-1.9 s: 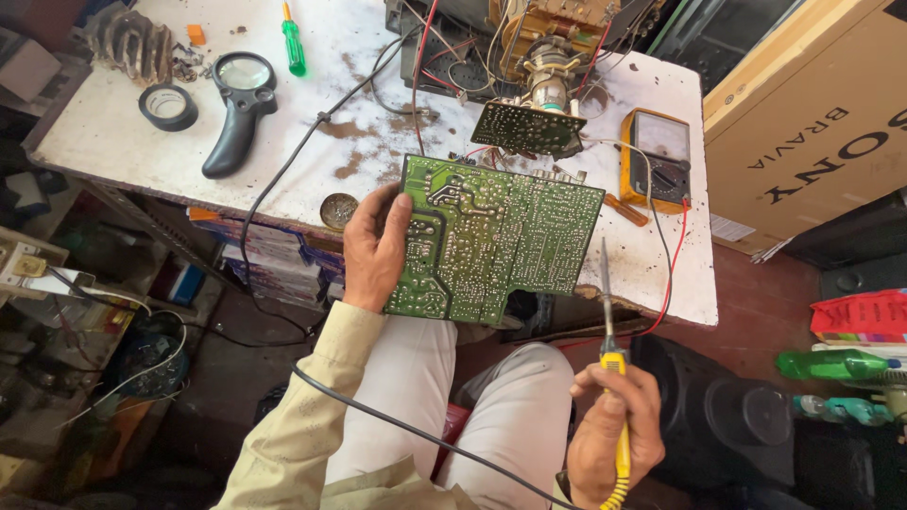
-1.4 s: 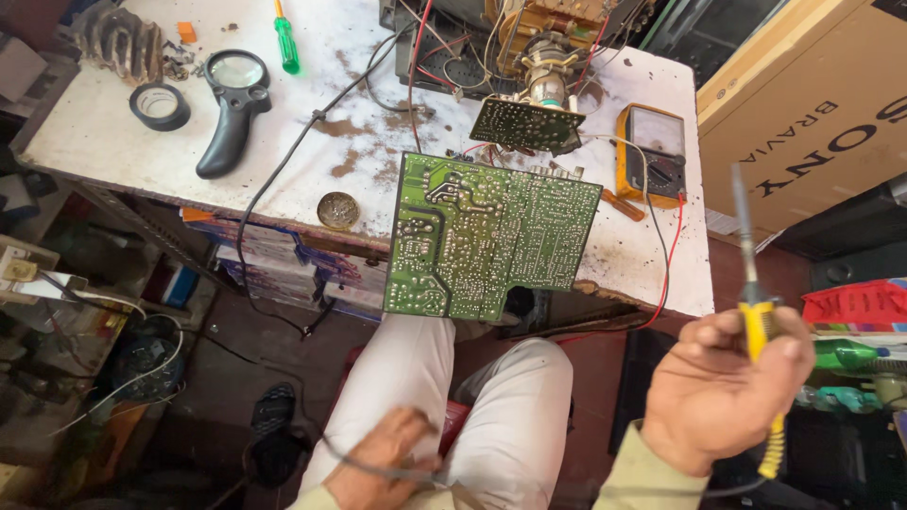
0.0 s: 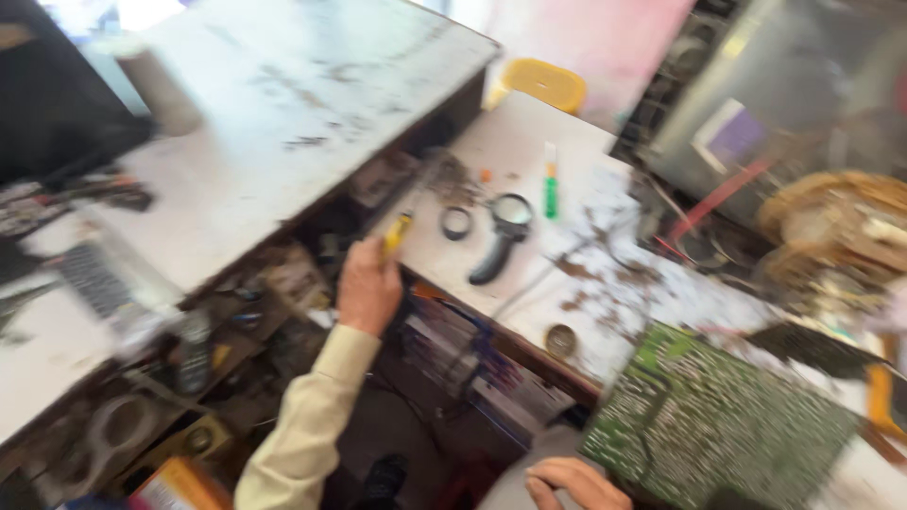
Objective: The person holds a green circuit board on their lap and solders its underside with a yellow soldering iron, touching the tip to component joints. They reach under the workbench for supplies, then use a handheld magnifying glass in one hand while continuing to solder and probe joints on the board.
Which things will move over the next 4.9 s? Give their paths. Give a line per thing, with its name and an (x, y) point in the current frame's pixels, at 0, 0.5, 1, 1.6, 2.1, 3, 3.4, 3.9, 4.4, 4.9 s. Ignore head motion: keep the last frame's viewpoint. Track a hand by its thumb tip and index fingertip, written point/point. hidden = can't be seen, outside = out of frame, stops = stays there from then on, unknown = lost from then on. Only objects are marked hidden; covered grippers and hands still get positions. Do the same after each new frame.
large green circuit board: (713, 432) (713, 432) (713, 432) (713, 432) (691, 424) (701, 424) stops
yellow soldering iron: (398, 231) (400, 229) (401, 228) (398, 251) stops
wooden tool drawer: hidden hidden hidden hidden hidden (554, 368) (560, 368) (547, 390) (538, 384) (538, 387)
right hand: (534, 472)/(539, 468) outside (889, 456)/(889, 437) outside (792, 509)/(819, 497) outside outside/(636, 488) (537, 421)/(540, 403) (579, 357)/(580, 353) (592, 371)/(621, 365)

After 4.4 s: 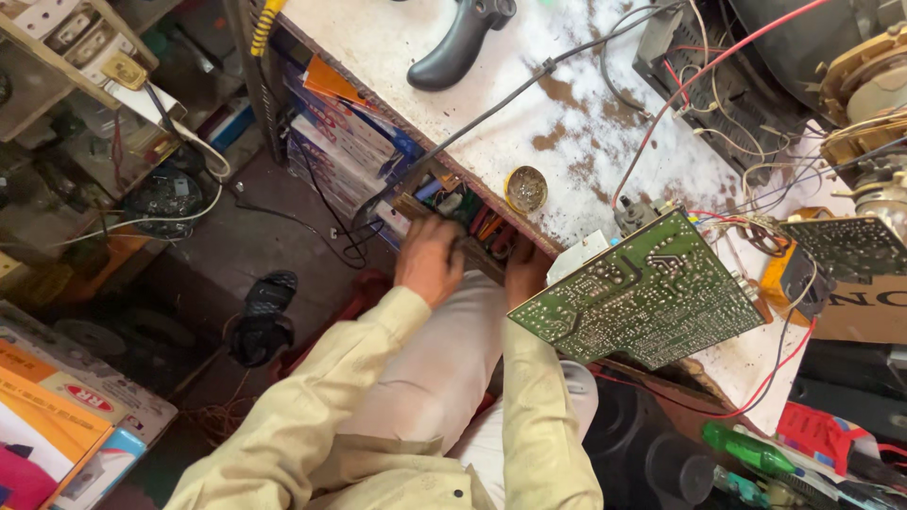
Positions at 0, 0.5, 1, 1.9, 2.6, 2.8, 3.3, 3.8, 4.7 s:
small round flux tin: (526, 188) (526, 188) (526, 188) (526, 188) (526, 188) (523, 200) (502, 255) (510, 241) (519, 260)
thin yellow pick tool: hidden hidden hidden (404, 286) (563, 351) (605, 355) (600, 335) (570, 281) (556, 268)
left hand: (464, 242)/(465, 226) (509, 212)/(505, 194) (503, 216)/(495, 195) (389, 298)/(403, 253) (506, 250)/(500, 175) (518, 228)/(512, 166) (514, 279)/(496, 230) (525, 266)/(496, 221) (537, 285)/(500, 243)
right hand: (524, 208)/(524, 202) (532, 224)/(563, 219) (508, 286)/(520, 277) (418, 266)/(411, 256) (583, 383)/(582, 375) (617, 385)/(616, 361) (605, 350)/(615, 334) (576, 306)/(583, 287) (560, 295)/(568, 271)

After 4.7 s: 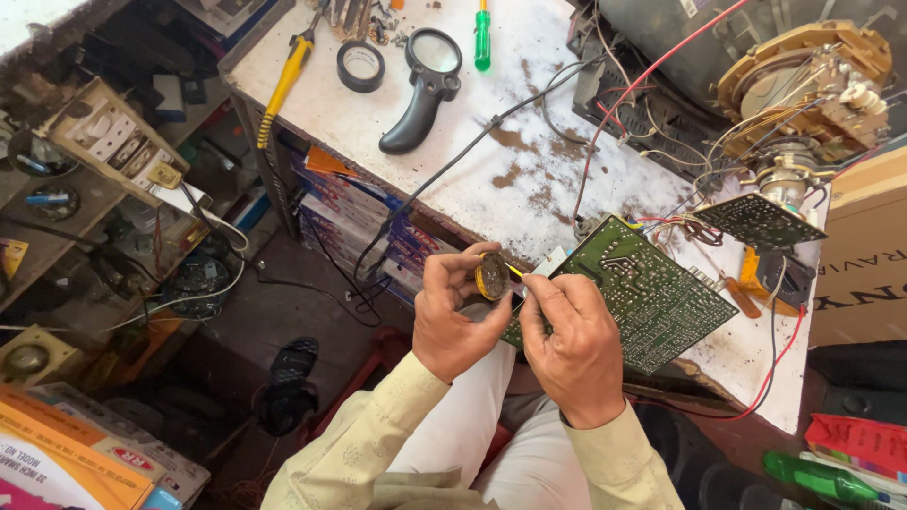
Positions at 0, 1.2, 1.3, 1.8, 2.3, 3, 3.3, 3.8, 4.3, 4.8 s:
large green circuit board: (626, 297) (626, 297) (626, 297) (621, 309) (663, 275) (653, 283) stops
small round flux tin: (492, 275) (490, 205) stops
thin yellow pick tool: (520, 275) (688, 328) (692, 331) (713, 347) (756, 333) (643, 319) (642, 309) stops
left hand: (512, 295)/(473, 262) (509, 234)/(472, 183) (524, 282)/(483, 214) (528, 359)/(520, 271) (562, 331)/(551, 238) (555, 345)/(539, 253) stops
right hand: (529, 298)/(530, 275) (691, 307)/(695, 292) (701, 303)/(703, 290) (714, 368)/(710, 353) (743, 349)/(745, 339) (645, 334)/(649, 315) (642, 324)/(649, 305) (629, 330)/(644, 308) (636, 322)/(639, 306) (642, 326)/(640, 308)

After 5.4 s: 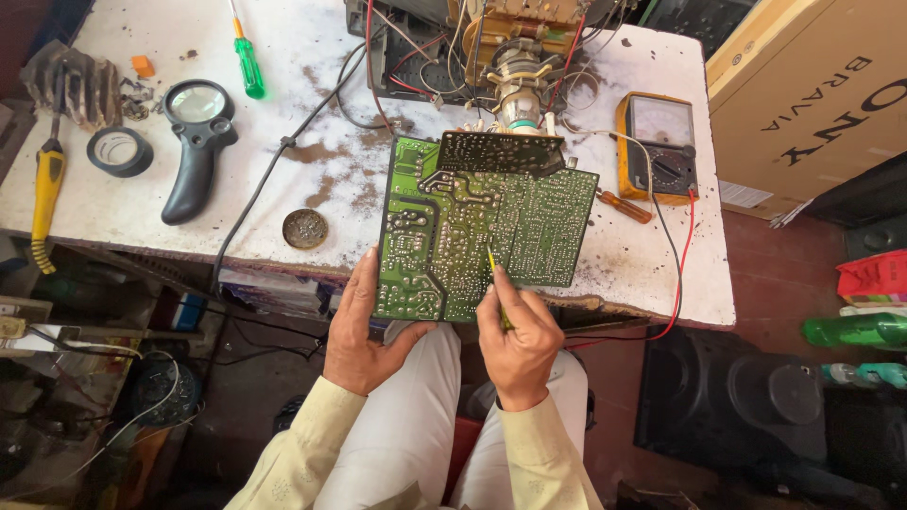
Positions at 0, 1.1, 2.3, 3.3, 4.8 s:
thin yellow pick tool: (495, 266) (505, 250) (492, 261) (485, 260) (491, 269)
right hand: (492, 289)/(500, 262) (522, 264)/(516, 247) (502, 285)/(503, 260) (485, 282)/(492, 261) (489, 285)/(496, 266)

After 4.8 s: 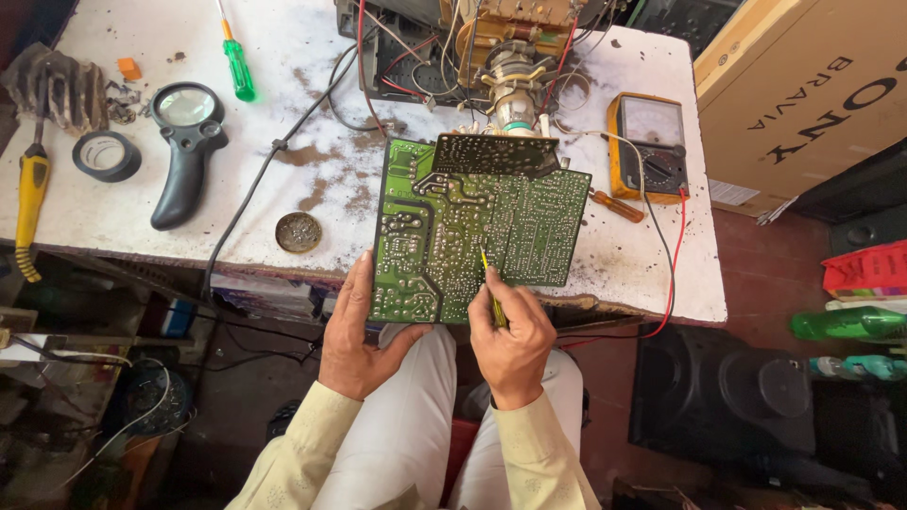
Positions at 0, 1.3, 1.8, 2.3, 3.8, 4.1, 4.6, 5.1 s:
yellow soldering iron: (34, 170) (34, 170) (34, 170) (34, 170) (16, 178) (22, 181) (346, 368) (695, 387)
thin yellow pick tool: (488, 269) (490, 266) (486, 262) (484, 264) (607, 218) stops
left hand: (426, 330)/(361, 254) (426, 329)/(361, 253) (425, 329)/(361, 253) (424, 329)/(362, 253) (37, 207)/outside (41, 210)/(21, 216) (366, 455)/(336, 430) (495, 503)/(502, 473)
right hand: (486, 285)/(492, 266) (488, 284)/(492, 270) (485, 280)/(492, 261) (486, 280)/(482, 271) (622, 236)/(628, 223) (604, 266)/(610, 256) (349, 422)/(341, 402) (720, 389)/(698, 381)

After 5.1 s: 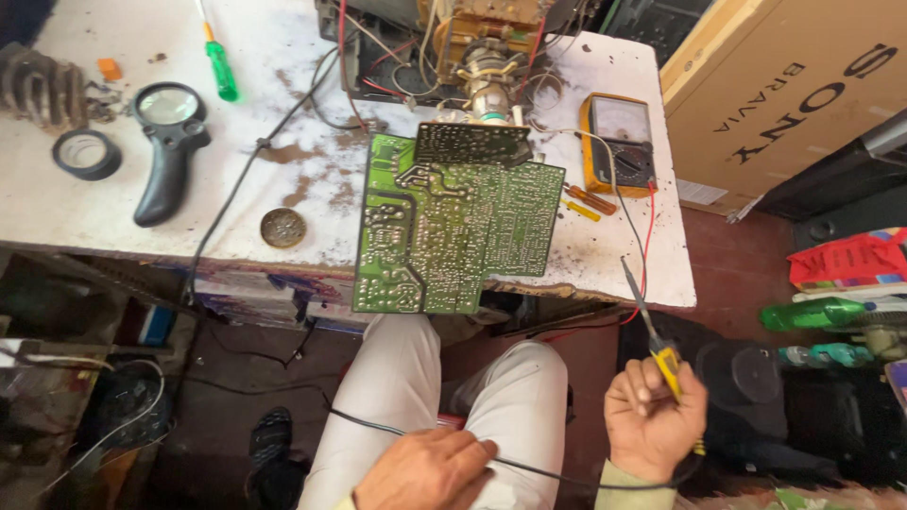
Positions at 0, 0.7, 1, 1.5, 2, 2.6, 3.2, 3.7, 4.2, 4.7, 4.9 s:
yellow soldering iron: (666, 364) (646, 353) (733, 436) hidden hidden (634, 322) (333, 240) (328, 232) (506, 298) (588, 343) (633, 360)
left hand: (481, 481)/(487, 452) (436, 461)/(453, 420) (444, 462)/(457, 434) (420, 464)/(431, 450) (377, 454)/(389, 444) (302, 452)/(307, 435) (288, 465)/(282, 432) (277, 438)/(275, 413) (154, 256)/(133, 234) (215, 174)/(155, 153) (202, 165)/(159, 157)
right hand: (688, 365)/(668, 358) (670, 346)/(652, 352) (755, 434)/(739, 425) outside/(750, 506) (760, 500)/(734, 489) (701, 334)/(656, 325) (341, 233)/(343, 227) (330, 226)/(336, 223) (528, 280)/(506, 287) (610, 332)/(590, 336) (663, 353)/(638, 349)

